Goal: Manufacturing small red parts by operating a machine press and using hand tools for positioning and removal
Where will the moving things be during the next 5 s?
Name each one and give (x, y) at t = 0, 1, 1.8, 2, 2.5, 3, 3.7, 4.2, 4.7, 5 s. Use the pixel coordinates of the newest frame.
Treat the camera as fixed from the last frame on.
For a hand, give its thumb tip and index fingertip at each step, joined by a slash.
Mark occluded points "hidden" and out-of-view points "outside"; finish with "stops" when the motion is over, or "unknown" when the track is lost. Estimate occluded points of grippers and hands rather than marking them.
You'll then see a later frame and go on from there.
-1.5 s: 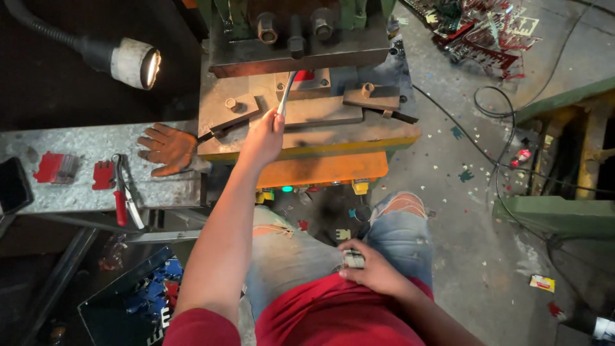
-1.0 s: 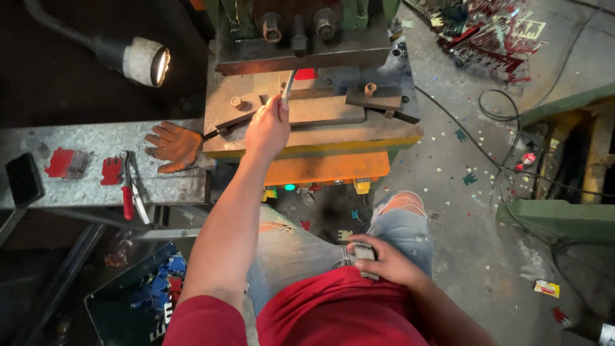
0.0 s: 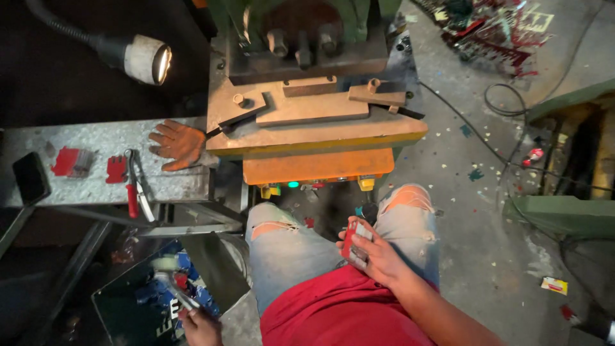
long metal pliers with red grip: (180, 295) (292, 100) (341, 242) (342, 241) (344, 237) (345, 241) (299, 202) (308, 203) (306, 200) (293, 175)
stack of red notched metal plates: (357, 244) (353, 238) (386, 209) (388, 208) (390, 207) (392, 209) (385, 219) (399, 216) stops
red notched metal plate: hidden hidden hidden hidden hidden hidden hidden (346, 166) (338, 160) (315, 124)
left hand: (192, 312)/(190, 308) (278, 127)/(274, 111) (318, 258)/(336, 252) (319, 257)/(338, 251) (322, 255)/(338, 249) (321, 253)/(342, 252) (284, 211)/(308, 209) (281, 219)/(309, 217) (283, 220)/(309, 216) (275, 197)/(292, 202)
right hand: (356, 242)/(352, 221) (363, 230)/(351, 219) (394, 210)/(387, 183) (399, 209)/(389, 182) (402, 204)/(389, 182) (401, 205)/(390, 188) (392, 214)/(389, 196) (407, 214)/(401, 192) (405, 221)/(408, 183) (400, 223)/(405, 187)

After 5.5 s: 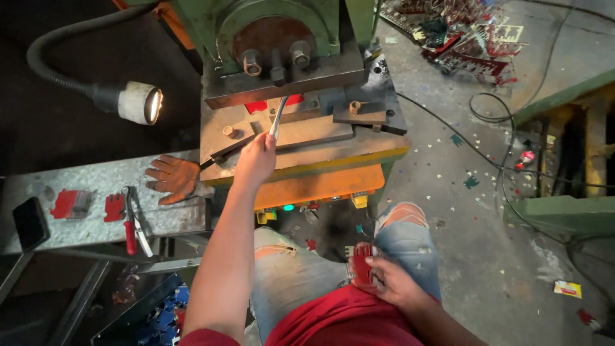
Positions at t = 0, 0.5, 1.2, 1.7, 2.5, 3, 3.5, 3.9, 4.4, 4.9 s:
long metal pliers with red grip: (276, 123) (271, 122) (214, 205) (239, 177) (289, 122) (291, 122) (267, 169) (195, 311) (307, 280) (329, 274)
stack of red notched metal plates: (362, 266) (360, 259) (367, 255) (363, 263) (364, 261) (368, 257) (376, 247) (395, 228) (347, 236) (367, 234)
red notched metal plate: (256, 106) (256, 106) (195, 165) hidden hidden hidden hidden hidden hidden hidden
red notched metal plate: (293, 99) (293, 97) (293, 97) hidden hidden (285, 102) (289, 120) (183, 288) hidden hidden
left hand: (270, 138)/(271, 138) (267, 132)/(267, 134) (225, 242)/(225, 232) unknown
right hand: (370, 261)/(358, 254) (366, 254)/(353, 251) (375, 250)/(362, 239) (372, 254)/(361, 245) (372, 255)/(359, 250) (376, 249)/(362, 244) (386, 245)/(375, 229) (407, 219)/(395, 204) (357, 236)/(347, 212) (372, 229)/(365, 208)

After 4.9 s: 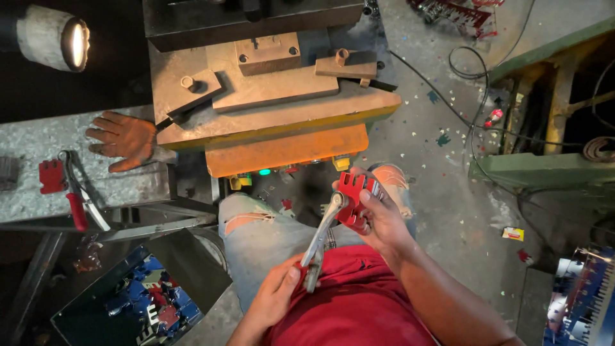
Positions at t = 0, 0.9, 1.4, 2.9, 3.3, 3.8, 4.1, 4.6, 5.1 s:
long metal pliers with red grip: (318, 242) (312, 226) (260, 70) (302, 166) (259, 79) (264, 69) (250, 72) (151, 257) (213, 267)
stack of red notched metal plates: (357, 200) (359, 195) (346, 226) (345, 229) (347, 226) (347, 225) (348, 227) (351, 206) (320, 215)
red notched metal plate: hidden (335, 174) (277, 39) hidden hidden hidden (251, 45) (98, 222) hidden
left hand: (297, 268)/(318, 258) (289, 247)/(310, 237) (255, 97)/(259, 97) (295, 193)/(295, 175) (260, 105)/(252, 80) (257, 98)/(250, 76) (242, 101)/(233, 80) (171, 285)/(166, 274) (215, 312)/(217, 298)
right hand: (364, 195)/(356, 172) (371, 191)/(359, 172) (347, 218)/(340, 207) (342, 222)/(336, 210) (336, 220)/(335, 204) (338, 219)/(336, 204) (339, 218)/(337, 203) (361, 194)/(347, 190) (334, 205)/(319, 191)

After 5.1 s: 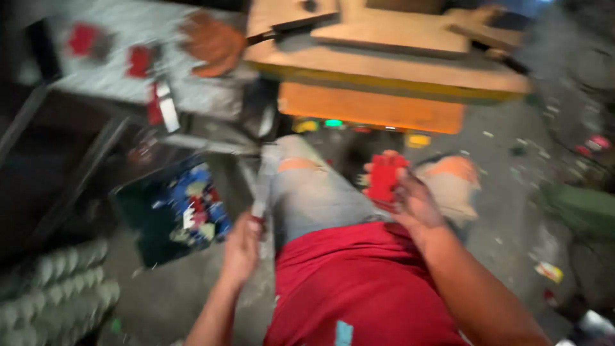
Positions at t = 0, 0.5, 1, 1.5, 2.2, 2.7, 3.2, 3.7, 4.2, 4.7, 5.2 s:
long metal pliers with red grip: (262, 189) (370, 114) (375, 4) outside (414, 0) outside (352, 92) (356, 138) (409, 5) outside (204, 193)
stack of red notched metal plates: (386, 180) (427, 197) (416, 221) (422, 221) (418, 223) (416, 219) (414, 211) (424, 204) (405, 201) (401, 200) (420, 181)
red notched metal plate: hidden (414, 63) outside outside outside outside outside hidden hidden hidden (188, 158)
left hand: (254, 230)/(257, 218) (346, 155)/(356, 146) (358, 34)/(359, 36) (378, 6)/(369, 17) (410, 31)/(402, 38) (419, 21)/(407, 27) (353, 133)/(347, 105) (357, 172)/(353, 147) (392, 37)/(397, 6) (363, 21)/outside (219, 210)/(216, 205)
right hand: (407, 174)/(393, 156) (421, 201)/(425, 180) (410, 230)/(406, 198) (412, 224)/(413, 196) (410, 225)/(409, 200) (408, 222)/(407, 198) (404, 211)/(407, 186) (446, 203)/(432, 176) (422, 195)/(404, 175) (417, 193)/(401, 177) (441, 185)/(430, 161)

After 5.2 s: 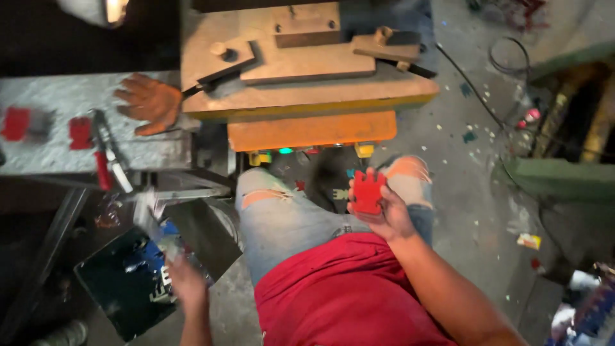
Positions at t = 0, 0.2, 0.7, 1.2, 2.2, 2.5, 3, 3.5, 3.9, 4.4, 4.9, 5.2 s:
long metal pliers with red grip: (168, 245) (199, 263) (328, 202) (303, 49) (280, 56) (274, 144) (313, 121) (311, 36) (317, 38) (322, 38) (325, 35) (323, 32)
stack of red notched metal plates: (367, 193) (362, 187) (392, 192) (359, 221) (361, 223) (360, 216) (364, 216) (364, 216) (364, 218) (365, 215) stops
red notched metal plate: hidden hidden (362, 157) (320, 24) (323, 10) (323, 10) hidden hidden hidden hidden hidden hidden
left hand: (186, 260)/(183, 255) (205, 278)/(206, 274) (304, 223)/(324, 216) (295, 74)/(293, 69) (283, 83)/(289, 85) (289, 165)/(278, 149) (309, 155)/(310, 136) (300, 65)/(301, 40) (300, 65)/(299, 45) stops
right hand: (385, 193)/(372, 173) (377, 186)/(365, 164) (407, 189)/(397, 166) (356, 217)/(352, 200) (353, 217)/(351, 197) (356, 205)/(350, 192) (358, 206)/(356, 192) (360, 209)/(354, 193) (360, 209)/(354, 194) (363, 206)/(356, 193) stops

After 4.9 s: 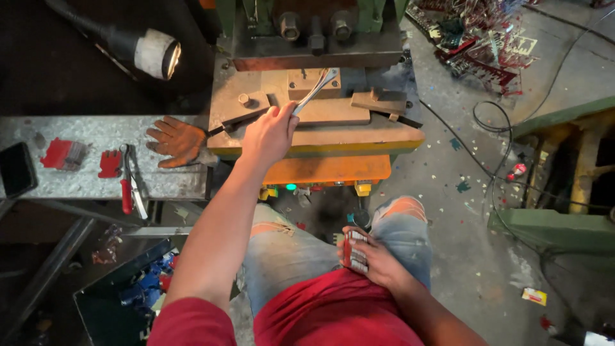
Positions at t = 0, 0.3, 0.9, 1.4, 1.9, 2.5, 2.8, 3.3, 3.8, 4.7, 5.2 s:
long metal pliers with red grip: (308, 97) (307, 95) (287, 98) (228, 219) (194, 254) (317, 230) (289, 119) (300, 96) (270, 161) (311, 131) (300, 96)
stack of red notched metal plates: (355, 251) (355, 251) (357, 248) (361, 233) (348, 212) (362, 210) (348, 251) (350, 248) (349, 249) (346, 252) (343, 254)
red notched metal plate: hidden hidden (284, 71) (229, 181) hidden hidden hidden hidden hidden hidden hidden
red notched metal plate: hidden hidden hidden hidden hidden (347, 188) (304, 84) (314, 79) (310, 71) hidden hidden
left hand: (295, 121)/(294, 105) (292, 121)/(290, 105) (286, 123)/(279, 112) (223, 245)/(230, 237) (204, 282)/(202, 279) (295, 249)/(312, 242) (289, 144)/(287, 139) (298, 111)/(295, 118) (282, 190)/(274, 176) (300, 157)/(298, 141) (292, 117)/(292, 97)
right hand: (354, 246)/(347, 232) (355, 244)/(348, 230) (360, 244)/(350, 227) (375, 227)/(356, 209) (362, 211)/(348, 190) (374, 203)/(359, 188) (342, 243)/(343, 232) (341, 240)/(342, 227) (335, 245)/(336, 230) (333, 253)/(333, 233) (332, 253)/(332, 236)

